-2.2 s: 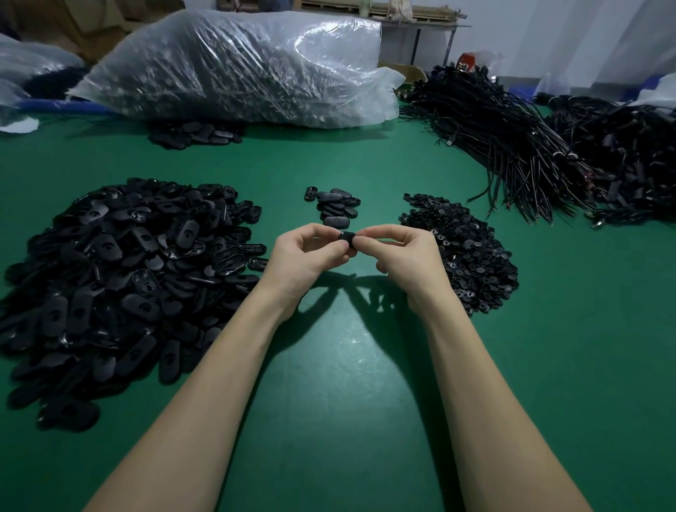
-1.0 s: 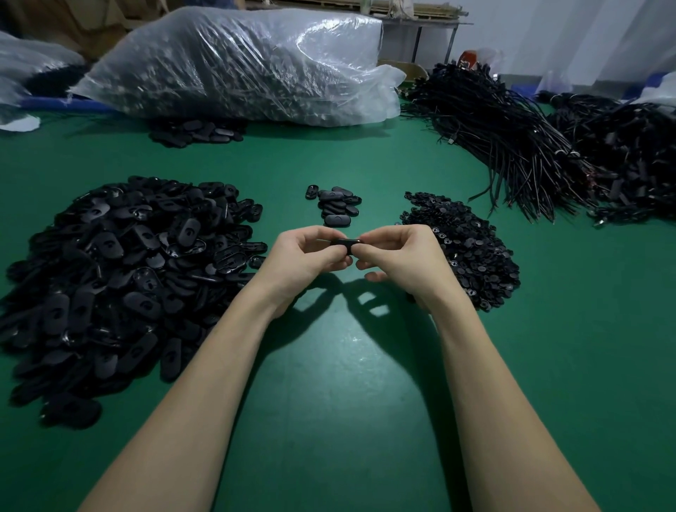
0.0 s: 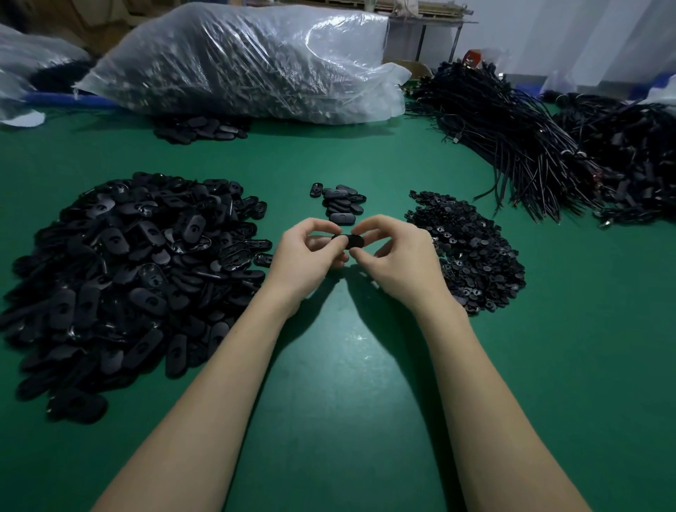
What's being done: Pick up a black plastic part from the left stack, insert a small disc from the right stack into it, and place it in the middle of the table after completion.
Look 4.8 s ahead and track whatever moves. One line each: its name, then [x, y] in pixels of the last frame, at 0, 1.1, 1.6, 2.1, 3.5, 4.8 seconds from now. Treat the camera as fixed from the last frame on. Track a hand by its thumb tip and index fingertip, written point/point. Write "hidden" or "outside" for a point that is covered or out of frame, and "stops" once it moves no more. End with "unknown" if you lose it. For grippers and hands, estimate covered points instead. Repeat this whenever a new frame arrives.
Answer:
black oval plastic part: [260, 245] [261, 246] [273, 212] [345, 242] [351, 239] [353, 243]
left hand: [342, 239]/[339, 233] [328, 247]/[335, 236] [332, 236]/[335, 242] [356, 253]/[354, 235] [350, 244]/[347, 231] [348, 250]/[347, 240]
right hand: [353, 248]/[353, 234] [261, 235]/[267, 227] [282, 203]/[278, 201] [343, 228]/[355, 234] [369, 233]/[370, 231] [353, 249]/[356, 242]

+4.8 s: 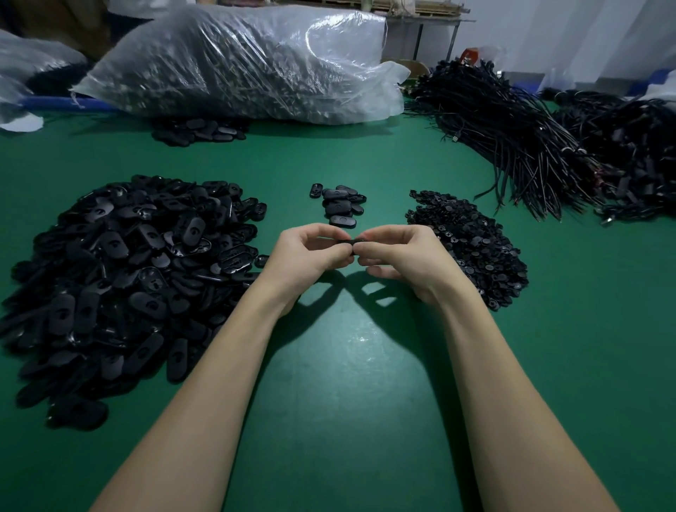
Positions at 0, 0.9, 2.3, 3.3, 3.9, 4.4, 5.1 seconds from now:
black oval plastic part: [354, 244] [350, 249] [346, 194] hidden hidden [344, 200] [344, 200]
black oval plastic part: [263, 261] [263, 261] [263, 261] [263, 261] [286, 218] [346, 242] [346, 243]
left hand: [349, 250]/[348, 241] [345, 256]/[348, 249] [338, 240]/[337, 239] [336, 243]/[345, 244] [335, 239]/[343, 242] [339, 233]/[341, 228] [344, 250]/[345, 237]
right hand: [354, 250]/[357, 242] [354, 256]/[358, 252] [351, 195]/[352, 187] [277, 236]/[283, 230] [290, 204]/[282, 202] [355, 248]/[350, 238] [415, 236]/[414, 223]

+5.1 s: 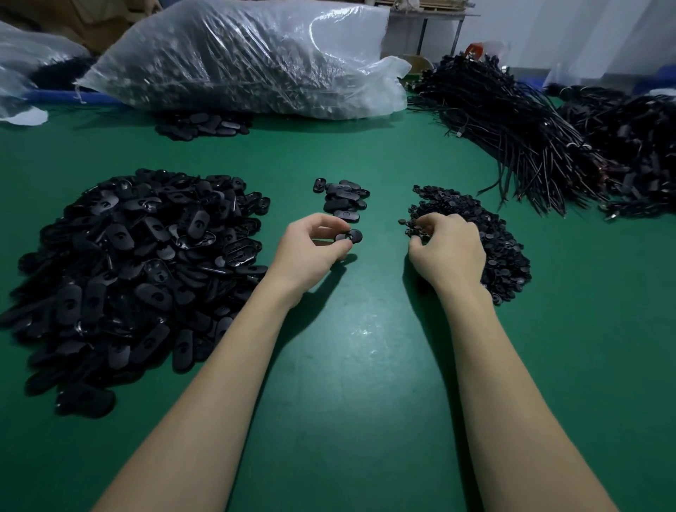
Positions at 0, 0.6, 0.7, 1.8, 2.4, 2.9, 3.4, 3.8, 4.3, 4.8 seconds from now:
black oval plastic part: [350, 236] [345, 228] [346, 226] [352, 230] [354, 228] [353, 229] [356, 222] [356, 223] [360, 226] [359, 232]
small black disc: hidden hidden [397, 217] [366, 227] hidden hidden hidden hidden hidden hidden
left hand: [347, 244]/[348, 231] [347, 244]/[349, 216] [344, 240]/[351, 205] [340, 227]/[339, 223] [347, 229]/[347, 225] [347, 231]/[345, 227] [352, 231]/[347, 224] [353, 229]/[349, 222] [354, 230]/[354, 222] [353, 239]/[353, 228]
right hand: [419, 231]/[417, 218] [413, 217]/[408, 219] [402, 213]/[397, 216] [373, 228]/[368, 228] [363, 224]/[365, 223] [358, 226]/[361, 226] [361, 221]/[367, 220] [365, 221]/[364, 222] [364, 228]/[366, 217] [363, 237]/[365, 223]

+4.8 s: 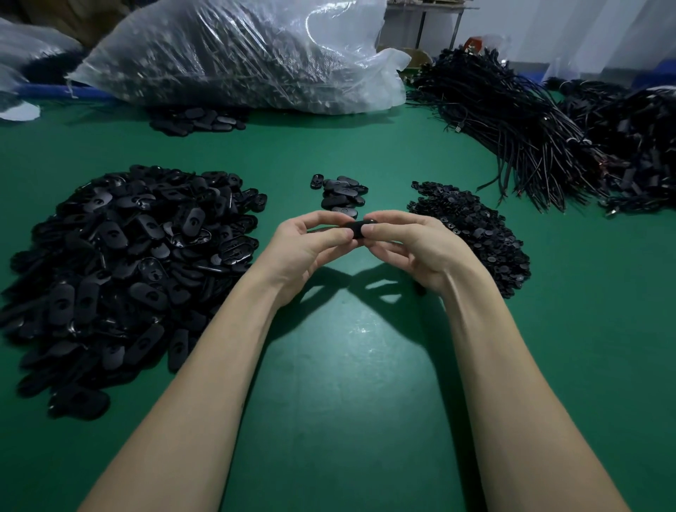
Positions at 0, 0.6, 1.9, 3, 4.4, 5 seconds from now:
black oval plastic part: [357, 229] [354, 235] [343, 224] [352, 220] [349, 236] [354, 236]
left hand: [351, 236]/[351, 225] [348, 239]/[349, 232] [339, 229]/[340, 222] [345, 226]/[349, 213] [342, 232]/[355, 230] [347, 239]/[356, 232]
right hand: [361, 234]/[363, 220] [358, 239]/[356, 232] [349, 233]/[346, 220] [365, 225]/[359, 222] [353, 232]/[363, 227] [357, 238]/[362, 237]

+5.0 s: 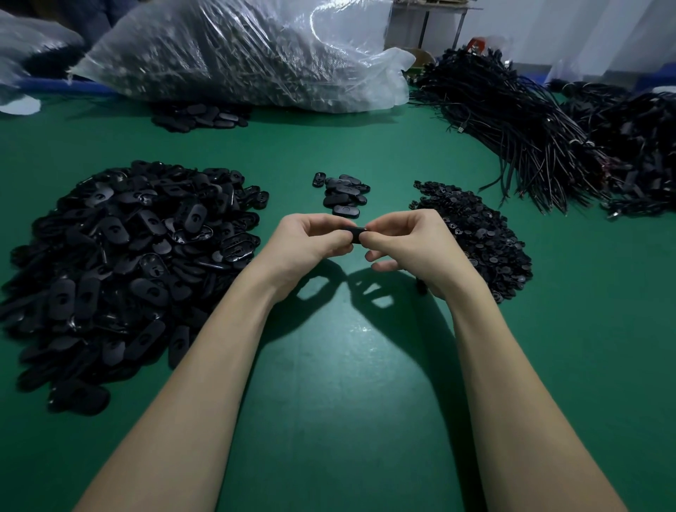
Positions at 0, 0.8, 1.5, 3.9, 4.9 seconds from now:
black oval plastic part: hidden hidden hidden [299, 193] [363, 239]
left hand: [349, 238]/[358, 231] [347, 244]/[354, 240] [342, 229]/[338, 223] [359, 238]/[346, 244] [361, 249]/[359, 227]
right hand: [360, 237]/[364, 236] [359, 245]/[361, 247] [358, 232]/[358, 223] [310, 183]/[303, 179] [414, 239]/[403, 236]

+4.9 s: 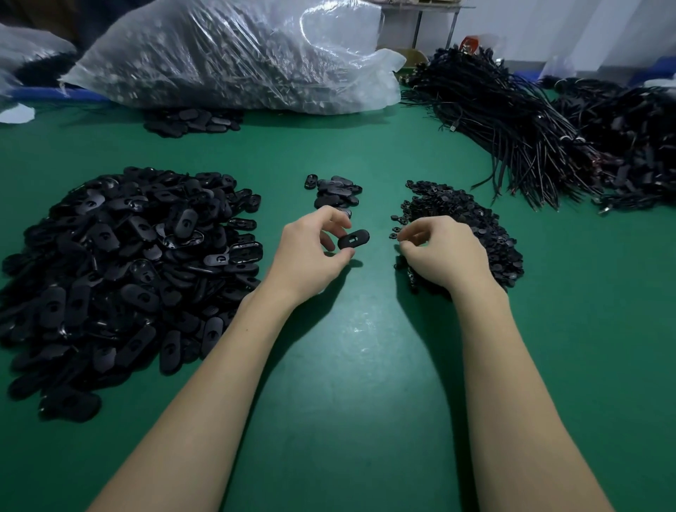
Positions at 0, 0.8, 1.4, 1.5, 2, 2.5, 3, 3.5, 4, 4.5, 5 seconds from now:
black oval plastic part: [354, 240] [352, 238] [348, 234] [345, 226] [348, 220] [342, 227] [349, 223] [350, 222] [348, 228] [348, 234] [346, 238]
small black disc: hidden [402, 258] [380, 228] [371, 226] [357, 227] [356, 229] hidden hidden hidden hidden hidden
left hand: [352, 249]/[350, 228] [351, 247]/[354, 231] [351, 242]/[346, 230] [347, 235]/[341, 224] [354, 228]/[338, 230] [337, 227]/[342, 214] [340, 222]/[341, 216] [345, 227]/[344, 219] [340, 234]/[343, 227] [342, 238]/[344, 232] [341, 243]/[344, 239]
right hand: [405, 239]/[394, 236] [402, 257]/[401, 256] [381, 223]/[378, 227] [372, 222]/[369, 229] [357, 235]/[358, 227] [360, 232]/[356, 228] [358, 225]/[360, 221] [357, 223]/[359, 223] [349, 230]/[358, 223] [353, 240]/[354, 232] [355, 244]/[353, 238]

